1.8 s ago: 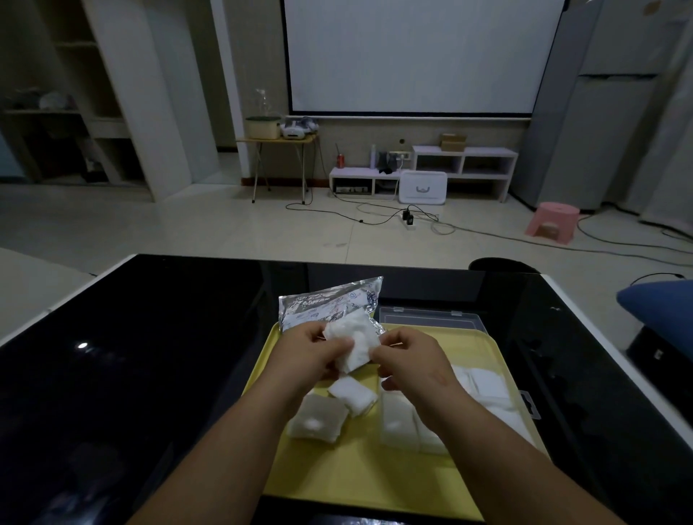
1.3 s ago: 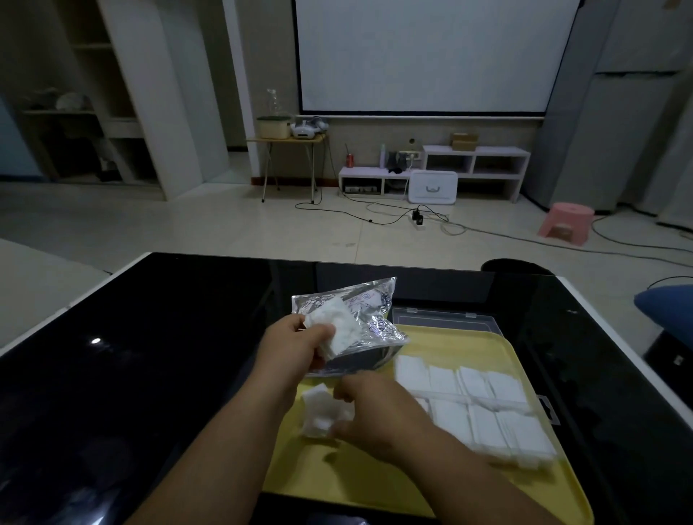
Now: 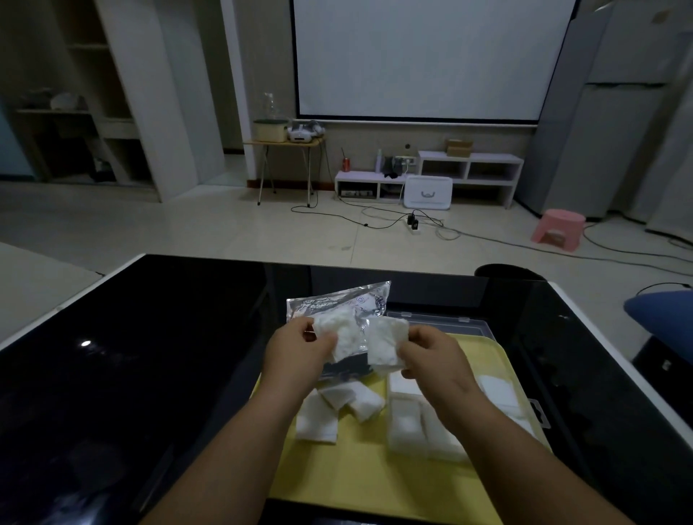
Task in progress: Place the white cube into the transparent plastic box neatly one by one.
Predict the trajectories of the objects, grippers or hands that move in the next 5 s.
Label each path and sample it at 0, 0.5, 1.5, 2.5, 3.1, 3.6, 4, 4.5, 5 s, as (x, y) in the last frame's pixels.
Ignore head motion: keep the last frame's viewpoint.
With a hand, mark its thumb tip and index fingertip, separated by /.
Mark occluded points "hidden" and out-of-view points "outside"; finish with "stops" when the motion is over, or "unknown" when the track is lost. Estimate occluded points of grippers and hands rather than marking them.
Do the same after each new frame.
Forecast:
white cotton pad stack: (341, 333) (356, 345) (404, 355) (446, 419) (447, 421) (443, 421) stops
white cotton pad stack: (387, 342) (380, 348) (411, 353) (448, 417) (447, 419) (443, 419) stops
left hand: (335, 331)/(330, 331) (370, 352)/(370, 350) (399, 355)/(402, 347) (436, 405)/(431, 401) (440, 419)/(438, 397) (441, 433)/(419, 422) (438, 434)/(422, 421) (441, 431)/(430, 401) (416, 391)/(417, 375)
right hand: (400, 349)/(389, 346) (390, 356)/(392, 339) (421, 346)/(430, 341) (454, 419)/(464, 417) (457, 436)/(443, 393) (447, 439)/(441, 405) (446, 440)/(440, 406) (449, 424)/(441, 407) (451, 385)/(437, 378)

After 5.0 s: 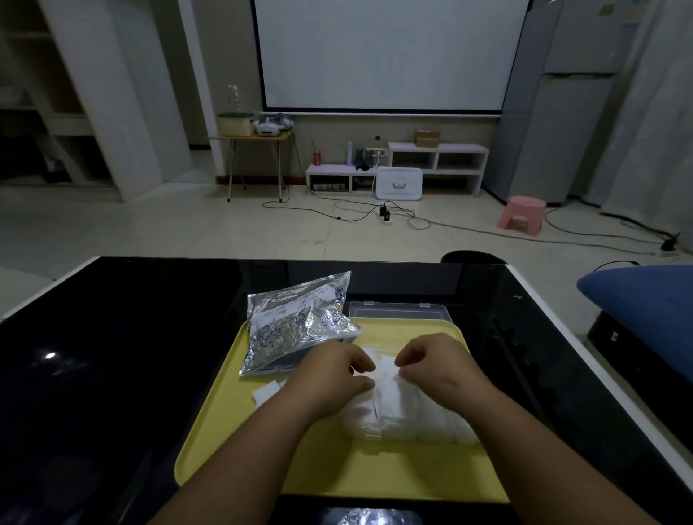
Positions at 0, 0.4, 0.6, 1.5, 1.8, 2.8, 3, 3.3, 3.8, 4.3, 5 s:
white cotton pad stack: (323, 388) (323, 388) (323, 388) (306, 383) (299, 384) (305, 365) (303, 366) (303, 366) (306, 365) (309, 362) (313, 360)
white cotton pad: hidden hidden hidden (306, 385) (299, 386) (274, 392) (276, 403) (283, 407) (282, 415) (283, 401) (279, 408)
white cotton pad stack: (265, 394) (265, 394) (265, 394) (265, 394) (265, 394) (265, 394) (265, 394) (265, 394) (261, 425) (267, 407) (265, 411)
left hand: (372, 376)/(374, 360) (343, 364)/(349, 354) (317, 357)/(329, 354) (309, 397)/(303, 376) (288, 366)/(299, 359) (247, 375)/(272, 373) (248, 391)/(275, 382) (270, 403)/(284, 381) (261, 413)/(273, 399) (272, 379)/(289, 381) (283, 385)/(294, 386)
right hand: (406, 367)/(393, 362) (394, 356)/(382, 355) (373, 352)/(361, 350) (320, 385)/(318, 366) (325, 386)/(320, 362) (334, 367)/(322, 352) (330, 367)/(321, 356) (326, 365)/(320, 354) (327, 364)/(320, 354) (326, 362)/(320, 350) (329, 361)/(323, 348)

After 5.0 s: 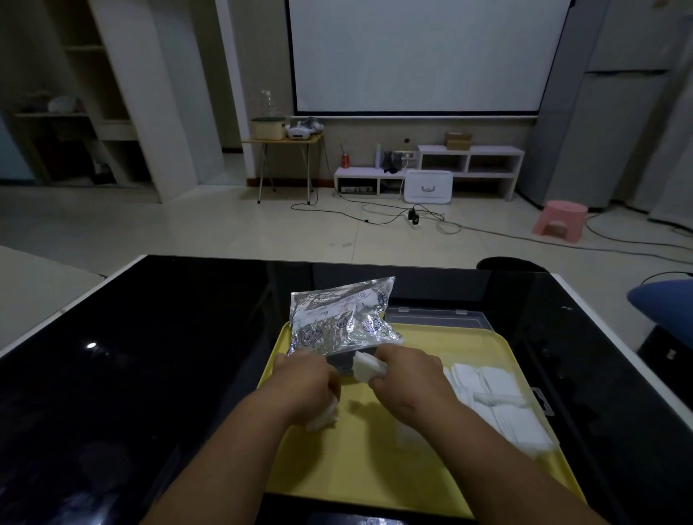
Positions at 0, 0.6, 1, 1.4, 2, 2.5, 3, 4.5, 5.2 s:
white cotton pad stack: (368, 367) (370, 367) (374, 366) (378, 365) (397, 347) (426, 340) (489, 363) (494, 414) (484, 418)
white cotton pad: (325, 412) (329, 410) (342, 408) (344, 415) (354, 369) (374, 355) (409, 395) (412, 410) (417, 415)
white cotton pad stack: (323, 417) (329, 414) (341, 415) (344, 421) (357, 373) (379, 358) (416, 399) (417, 414) (419, 419)
left hand: (328, 389)/(338, 391) (332, 401)/(338, 388) (337, 404)/(336, 390) (341, 408)/(336, 395) (355, 366)/(344, 365) (362, 360)/(360, 343) (399, 387)/(399, 374) (398, 388)/(410, 386) (419, 418)/(410, 406)
right hand: (375, 368)/(368, 354) (377, 367)/(370, 352) (379, 367)/(375, 355) (384, 366)/(380, 354) (408, 346)/(411, 361) (434, 341)/(438, 328) (506, 370)/(497, 370) (505, 417)/(503, 408) (494, 434)/(488, 419)

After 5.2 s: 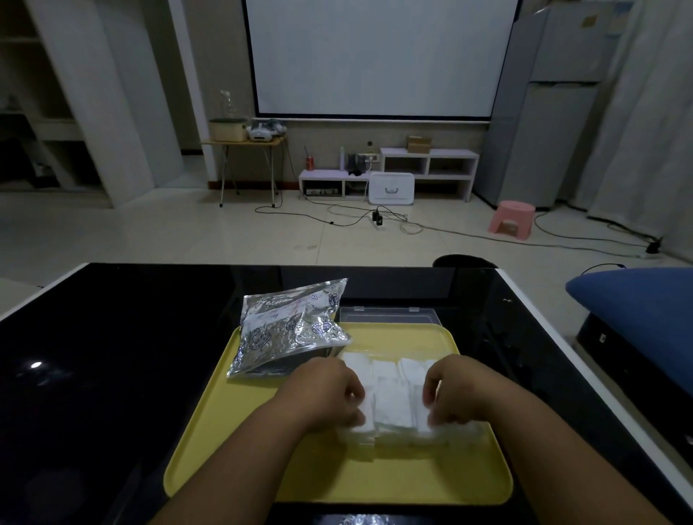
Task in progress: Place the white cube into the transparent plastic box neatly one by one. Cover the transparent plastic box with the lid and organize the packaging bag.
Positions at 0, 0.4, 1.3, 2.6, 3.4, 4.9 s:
silver foil packaging bag: (289, 329) (289, 329) (289, 329) (242, 321) (241, 327) (241, 327)
transparent plastic box with hinged lid: (405, 398) (405, 398) (405, 398) (377, 401) (373, 402) (370, 396)
white cotton pad stack: (393, 405) (393, 405) (391, 406) (349, 399) stops
white cotton pad stack: (393, 403) (393, 403) (391, 404) (356, 406) stops
white cotton pad stack: (427, 408) (423, 411) hidden (385, 402) stops
white cotton pad: (363, 410) (362, 412) hidden (317, 412) stops
white cotton pad stack: (362, 413) (359, 417) hidden (311, 405) stops
left hand: (362, 412)/(355, 402) (364, 419)/(353, 406) (387, 417)/(383, 388) (309, 357)/(282, 329) (305, 358)/(309, 344) (288, 320)/(308, 344)
right hand: (432, 422)/(427, 409) (424, 428)/(420, 409) (398, 419)/(390, 391) (437, 377)/(429, 369) (431, 355)/(420, 354) (436, 321)/(422, 342)

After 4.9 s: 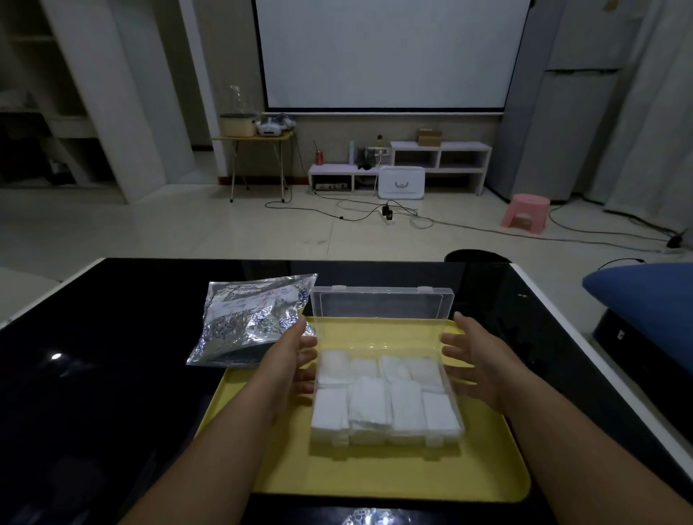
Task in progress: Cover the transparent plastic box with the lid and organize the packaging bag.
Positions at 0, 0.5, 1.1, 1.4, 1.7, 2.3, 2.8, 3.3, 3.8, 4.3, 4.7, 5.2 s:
silver foil packaging bag: (254, 322) (254, 322) (254, 322) (254, 322) (254, 322) (254, 322) (254, 322) (254, 322) (254, 322) (254, 322) (263, 317) (357, 331)
transparent plastic box with hinged lid: (384, 392) (384, 389) (385, 383) (384, 382) (386, 383) (385, 382) (387, 378) (390, 375) (412, 350) stops
left hand: (302, 315)/(322, 339) (304, 338)/(322, 348) (323, 392)/(341, 359) (337, 396)/(342, 358) (338, 395)/(327, 339) (327, 401)/(330, 345) (335, 395)/(334, 338) (350, 400)/(353, 366) (362, 373)/(372, 351) (311, 345)/(319, 330) (286, 337)/(292, 326) (324, 312)/(339, 316)
right hand: (451, 317)/(436, 338) (447, 343)/(441, 352) (433, 383)/(432, 364) (432, 400)/(428, 354) (428, 401)/(432, 352) (428, 401)/(439, 347) (425, 396)/(440, 342) (430, 412)/(422, 352) (452, 381)/(445, 343) (449, 355)/(439, 327) (419, 346)/(419, 327) (394, 333)/(412, 263)

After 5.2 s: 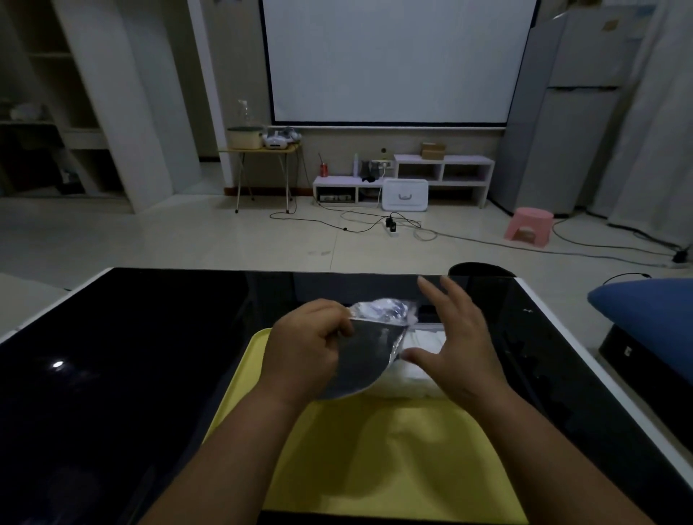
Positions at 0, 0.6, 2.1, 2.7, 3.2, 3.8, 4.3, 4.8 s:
silver foil packaging bag: (363, 346) (399, 311) (381, 337) (385, 299) (356, 301) (299, 324) (289, 350) (294, 350)
left hand: (329, 327)/(345, 331) (326, 284)/(316, 267) (317, 344)/(328, 292) (321, 326)/(319, 281) (297, 334)/(300, 298) (241, 354)/(248, 321) (227, 377)/(239, 369) (294, 372)/(293, 374)
right hand: (399, 348)/(417, 278) (445, 300)/(443, 295) (442, 336)/(435, 288) (452, 316)/(470, 274) (423, 330)/(419, 321) (369, 364)/(356, 346) (356, 379)/(337, 377) (332, 398)/(325, 392)

